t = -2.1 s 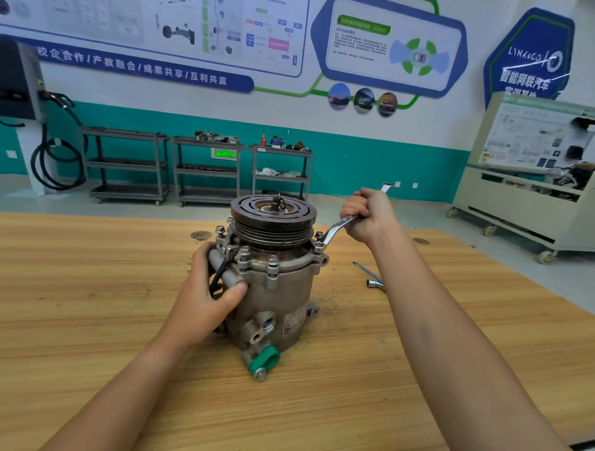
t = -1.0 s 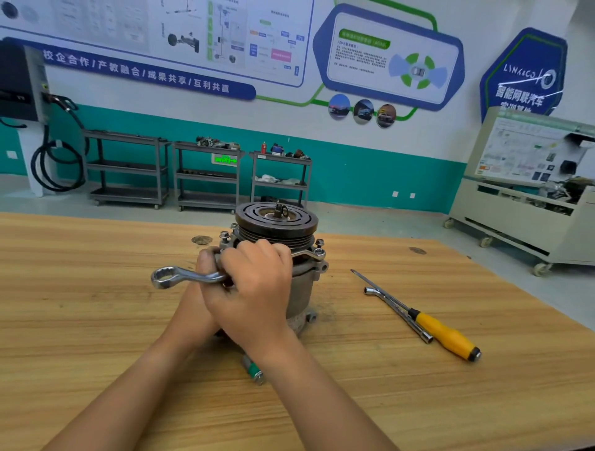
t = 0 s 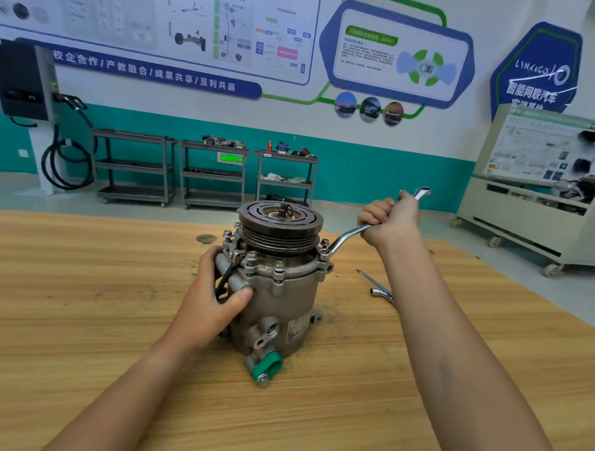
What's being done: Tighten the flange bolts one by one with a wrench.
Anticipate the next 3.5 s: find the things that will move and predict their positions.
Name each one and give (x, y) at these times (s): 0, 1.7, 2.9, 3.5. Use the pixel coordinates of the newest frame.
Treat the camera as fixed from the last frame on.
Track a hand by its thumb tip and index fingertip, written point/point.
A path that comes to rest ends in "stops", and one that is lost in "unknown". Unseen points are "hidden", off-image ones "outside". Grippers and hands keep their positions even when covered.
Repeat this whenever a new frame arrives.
silver offset ring wrench: (377, 223) (254, 266) (389, 225) (366, 217)
left hand: (248, 289)/(234, 247) (253, 275)/(241, 272) (249, 289)/(229, 240) (251, 288)/(230, 243)
right hand: (398, 192)/(394, 207) (229, 231)/(236, 276) (413, 194)/(406, 203) (375, 187)/(377, 196)

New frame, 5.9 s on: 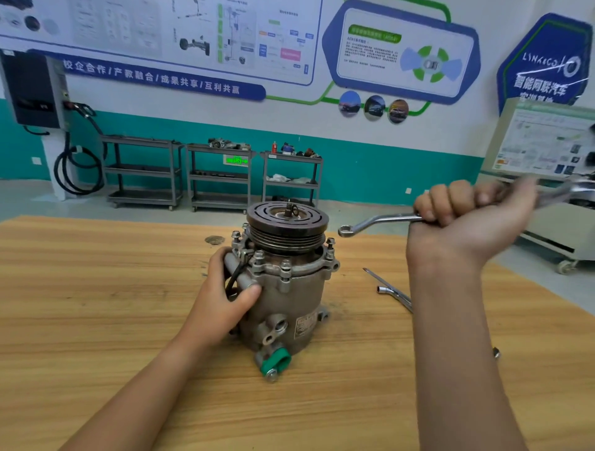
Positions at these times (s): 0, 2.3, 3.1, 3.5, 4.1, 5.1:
silver offset ring wrench: (454, 212) (414, 221) (370, 237) (406, 292) (341, 236) (365, 231)
right hand: (497, 178)/(473, 206) (401, 167)/(389, 224) (379, 209)/(389, 221) (425, 252)/(404, 287) (316, 194)/(293, 231) (369, 209)/(382, 219)

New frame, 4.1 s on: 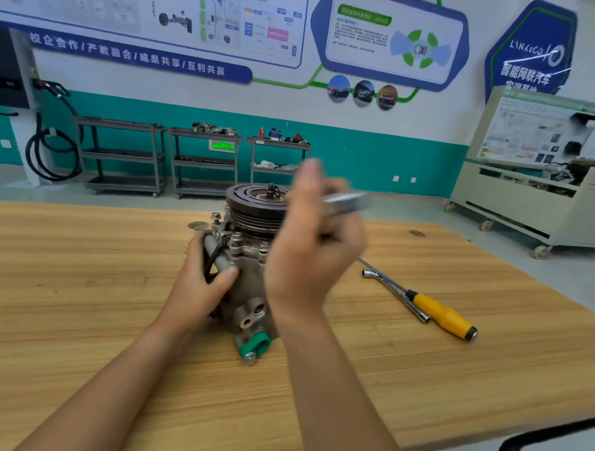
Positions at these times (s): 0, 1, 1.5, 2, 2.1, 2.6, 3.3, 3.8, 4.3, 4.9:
silver offset ring wrench: (321, 212) (351, 214) (337, 292) (369, 223) (415, 201) (364, 203) (385, 283) (351, 271) (365, 210) (357, 212)
right hand: (294, 167)/(270, 207) (354, 192)/(367, 201) (312, 257)/(296, 295) (381, 171)/(325, 238) (491, 141)/(436, 180) (374, 173)/(374, 182) (406, 250)/(389, 282) (392, 199)/(337, 247) (399, 173)/(378, 183) (360, 187)/(367, 193)

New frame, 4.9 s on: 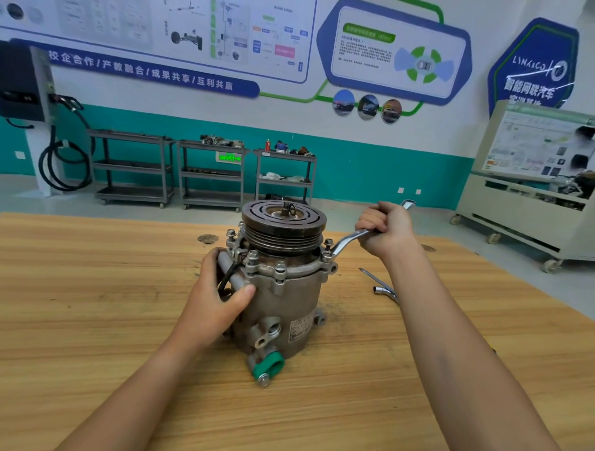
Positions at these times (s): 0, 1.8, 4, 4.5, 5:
silver offset ring wrench: (371, 229) (415, 214) hidden (263, 289) (363, 205)
left hand: (248, 283)/(231, 245) (251, 286)/(234, 243) (252, 285)/(236, 244) (247, 292)/(239, 265) (250, 283)/(236, 245)
right hand: (373, 203)/(381, 210) (510, 177)/(444, 194) unknown

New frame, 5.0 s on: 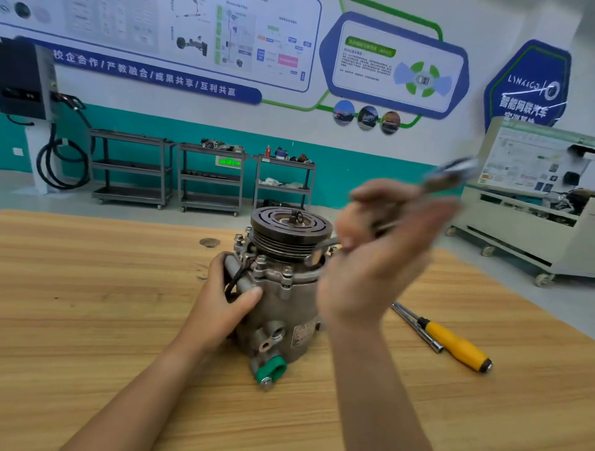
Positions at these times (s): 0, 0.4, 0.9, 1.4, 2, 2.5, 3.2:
silver offset ring wrench: (381, 219) (396, 219) (355, 221) (364, 234) (346, 221) (335, 230) (368, 243)
left hand: (255, 287)/(242, 250) (270, 301)/(246, 265) (267, 301)/(246, 263) (268, 300)/(244, 257) stops
right hand: (411, 167)/(323, 204) (461, 173)/(419, 193) (381, 172)/(366, 196) (387, 193)/(373, 212) (366, 176)/(354, 197) (318, 198)/(334, 205) (374, 218)/(380, 230)

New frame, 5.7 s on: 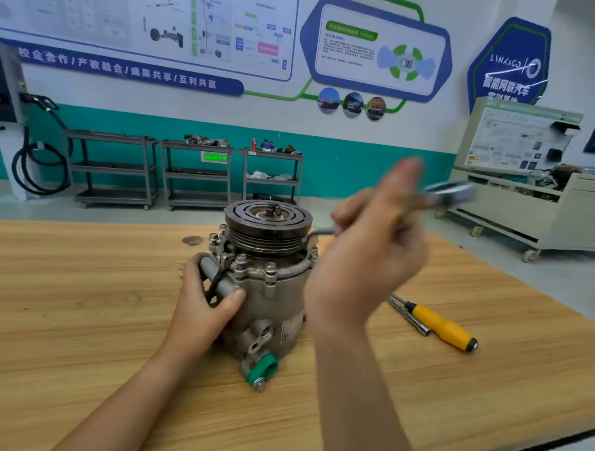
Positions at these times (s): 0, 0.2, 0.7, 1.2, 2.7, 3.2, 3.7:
silver offset ring wrench: hidden (401, 196) (348, 212) (327, 225) hidden hidden (389, 209)

